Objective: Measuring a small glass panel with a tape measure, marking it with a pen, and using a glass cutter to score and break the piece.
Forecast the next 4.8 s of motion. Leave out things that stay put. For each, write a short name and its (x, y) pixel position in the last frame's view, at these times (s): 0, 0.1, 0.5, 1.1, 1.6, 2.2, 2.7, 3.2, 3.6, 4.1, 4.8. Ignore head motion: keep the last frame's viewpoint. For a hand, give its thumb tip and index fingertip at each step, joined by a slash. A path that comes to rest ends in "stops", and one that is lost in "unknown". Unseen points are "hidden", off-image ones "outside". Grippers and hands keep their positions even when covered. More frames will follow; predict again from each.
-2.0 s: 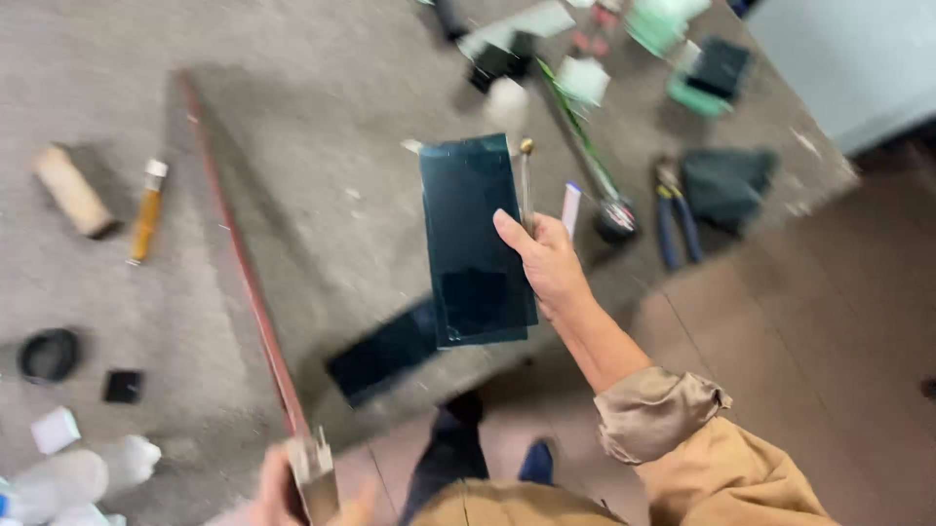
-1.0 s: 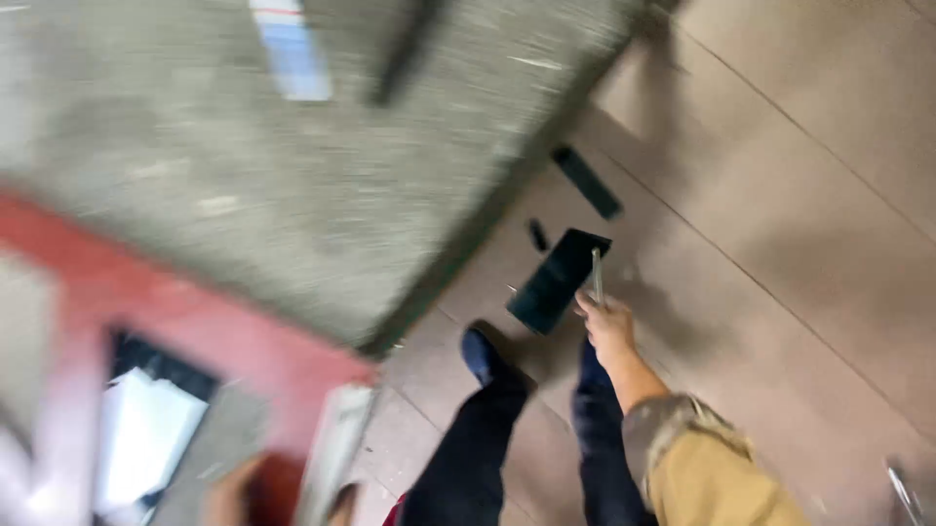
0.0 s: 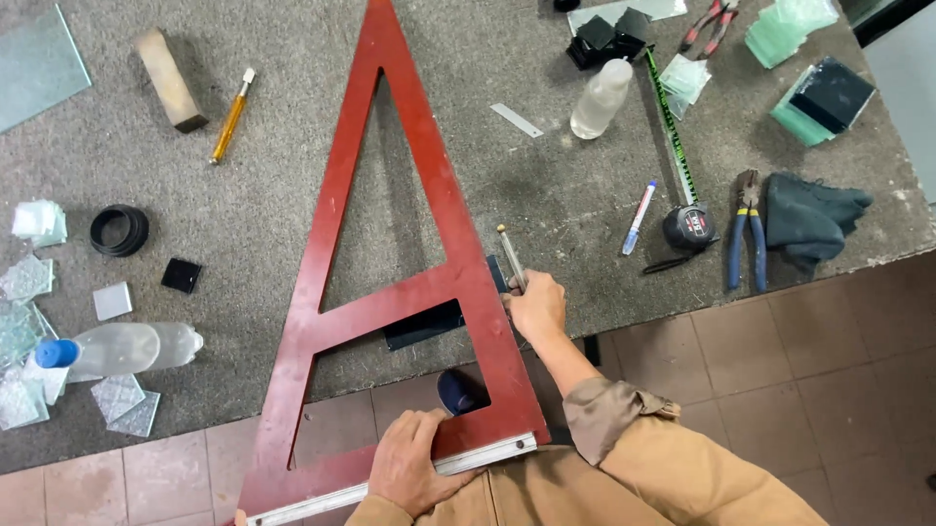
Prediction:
red triangular set square: (383, 307) (382, 302) (400, 282) (415, 205) (405, 191) (405, 191) (396, 199) (389, 204) (381, 202) (380, 201) (389, 210)
silver glass cutter with brass end: (515, 266) (513, 264) (552, 236) (572, 270) (567, 267) (563, 262) (622, 252) (579, 252) (557, 254) (557, 263) (638, 300)
left hand: (483, 466)/(447, 417) (482, 467)/(447, 417) (495, 433)/(459, 391) (491, 350)/(463, 321) (497, 326)/(462, 297) (497, 323)/(455, 283) (494, 326)/(454, 294) (498, 328)/(452, 279) (500, 324)/(453, 272) (501, 323)/(452, 273) (459, 349)/(411, 319)
right hand: (509, 298)/(512, 295) (505, 299)/(510, 294) (538, 270)/(544, 273) (548, 310)/(545, 320) (541, 304)/(541, 307) (539, 291)/(542, 301) (593, 258)/(584, 259) (554, 247)/(555, 248) (537, 248)/(542, 251) (539, 255)/(551, 262) (608, 296)/(603, 306)

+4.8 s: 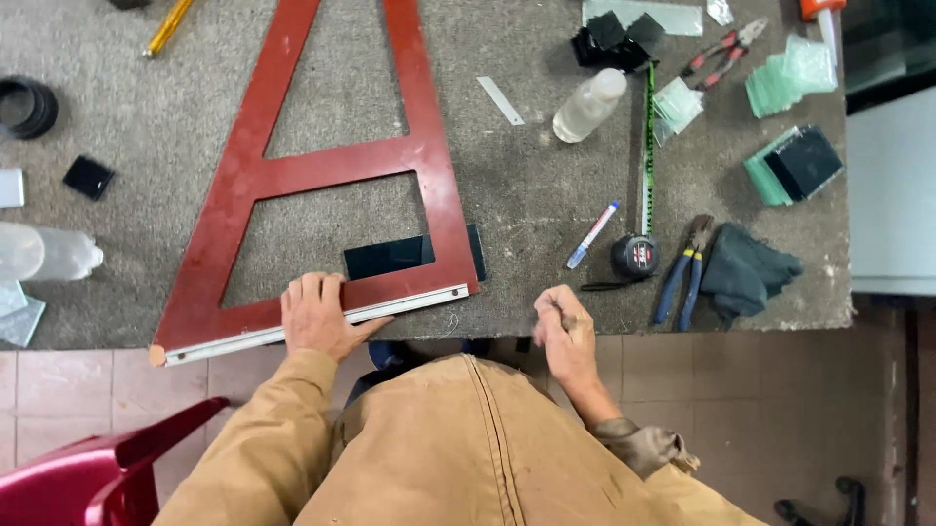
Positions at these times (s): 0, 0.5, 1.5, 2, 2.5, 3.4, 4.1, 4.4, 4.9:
red triangular set square: (336, 165) (360, 93) (348, 56) (348, 56) (348, 56) (348, 56) hidden hidden hidden
dark rectangular glass panel: (412, 256) (412, 256) (437, 279) hidden hidden (458, 304) stops
silver glass cutter with brass end: (565, 319) (563, 292) hidden hidden hidden (570, 222) stops
blue and yellow handled pliers: (687, 267) (687, 267) hidden hidden hidden (466, 405) (464, 408) (464, 407) (467, 400)
left hand: (386, 320)/(343, 280) (408, 252)/(359, 222) (438, 302)/(400, 260) unknown
right hand: (541, 305)/(534, 314) (560, 319)/(560, 297) (520, 204)/(537, 206) unknown

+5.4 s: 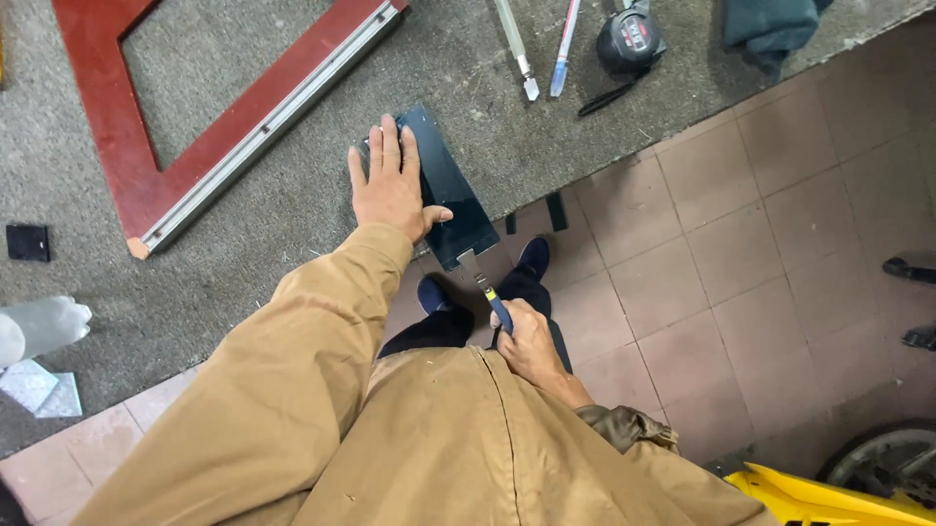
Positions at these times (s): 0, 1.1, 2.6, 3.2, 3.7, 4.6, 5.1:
dark rectangular glass panel: (440, 188) (440, 189) (437, 189) (437, 183) (436, 182) (425, 206) (386, 206)
blue and yellow handled pliers: (493, 298) (506, 290) (513, 286) (481, 303) (478, 302) (546, 290) (783, 25)
left hand: (452, 215)/(408, 131) (451, 216)/(407, 130) (449, 216)/(406, 129) (452, 212)/(407, 127) (452, 212)/(408, 126) (414, 214)/(426, 209) (376, 196)/(366, 175)
right hand: (505, 329)/(493, 327) (516, 324)/(503, 315) (524, 314)/(512, 314) (493, 338)/(481, 322) (491, 334)/(480, 330) (578, 326)/(564, 321) (751, 84)/(743, 85)

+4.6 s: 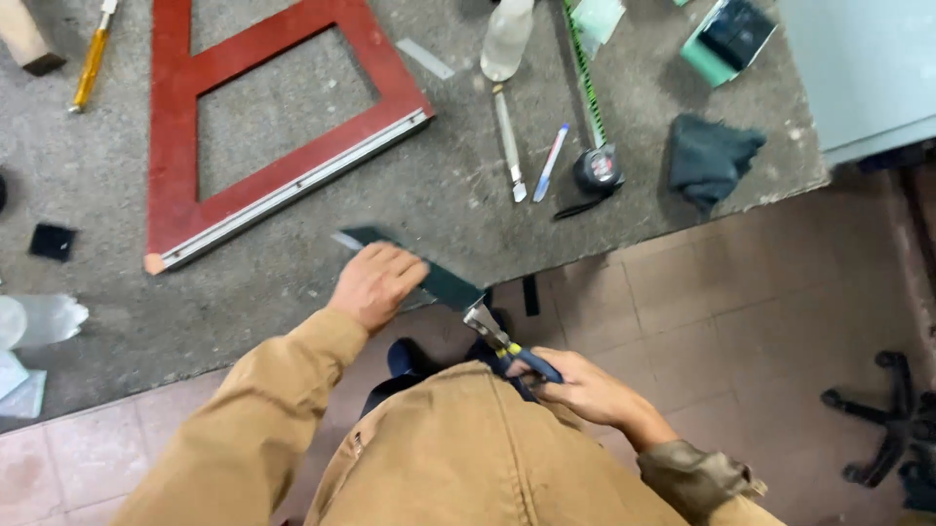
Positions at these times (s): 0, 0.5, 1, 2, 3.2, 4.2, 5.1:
red triangular set square: (263, 41) (263, 41) (263, 41) (268, 123) (259, 180) (267, 172) (258, 166)
dark rectangular glass panel: (420, 269) (385, 264) (378, 247) (363, 244) stops
blue and yellow handled pliers: (512, 352) (707, 182) (654, 148) (639, 142) stops
black tape measure with green tape: (597, 169) (597, 169) (597, 169) (597, 169) (597, 169) (597, 169) (645, 173)
left hand: (409, 274)/(420, 271) (378, 254)/(373, 236) (395, 228)/(362, 198) (344, 184)/(299, 146) (337, 335)/(299, 310) (343, 329)/(309, 300) (386, 300)/(356, 262)
right hand: (535, 388)/(524, 383) (685, 218)/(680, 218) (641, 174)/(655, 152) (465, 234)/(465, 233) (438, 279)/(439, 284) (528, 191)/(525, 187) (631, 182)/(656, 147)

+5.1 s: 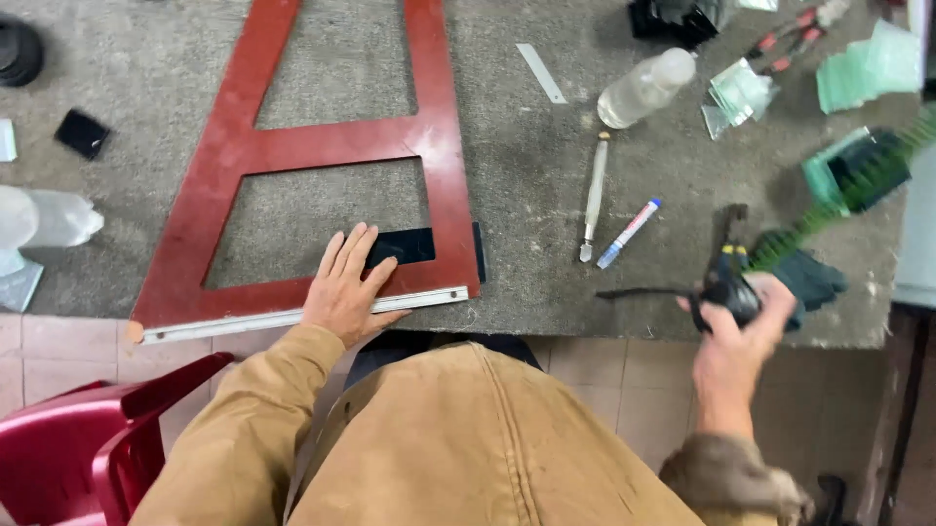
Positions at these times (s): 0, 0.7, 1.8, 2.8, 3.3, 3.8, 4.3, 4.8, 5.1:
red triangular set square: (332, 143) (309, 154) (323, 148) (334, 149) (331, 145) (323, 143) (320, 142) (331, 140) (332, 141)
black tape measure with green tape: (727, 301) (554, 230) stops
left hand: (411, 311)/(394, 264) (435, 300)/(413, 257) (445, 301)/(414, 257) stops
right hand: (706, 301)/(749, 278) (545, 253)/(531, 217) (553, 240)/(535, 213) stops

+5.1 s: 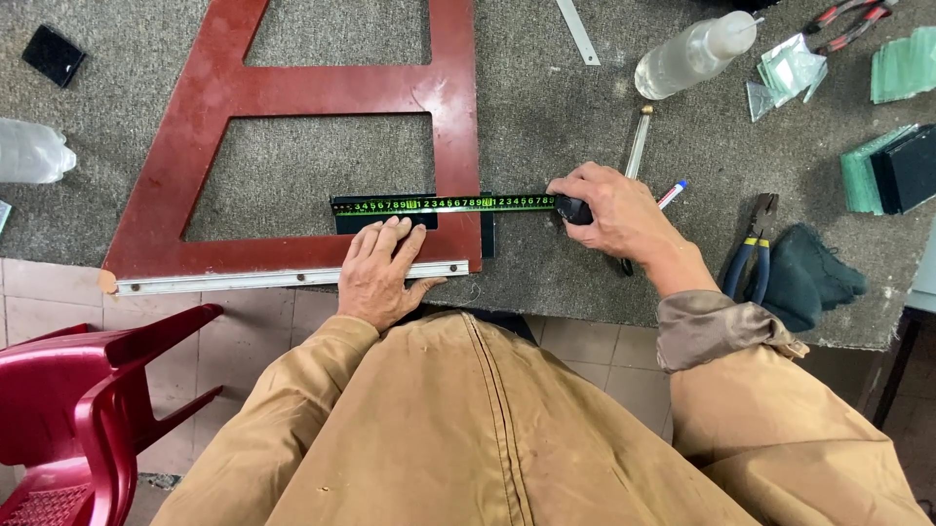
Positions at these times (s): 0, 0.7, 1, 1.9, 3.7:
red triangular set square: (333, 89) (354, 84) (352, 81) (315, 82) (293, 96)
silver glass cutter with brass end: (635, 161) (635, 161) (643, 170) (561, 243) hidden
black tape measure with green tape: (572, 209) (729, 238) stops
left hand: (447, 272)/(422, 226) (428, 275)/(427, 229) (426, 275)/(427, 229) (420, 281)/(421, 230) unknown
right hand: (568, 223)/(550, 190) (698, 242)/(777, 227) (624, 188)/(652, 179) (541, 221)/(532, 225) unknown

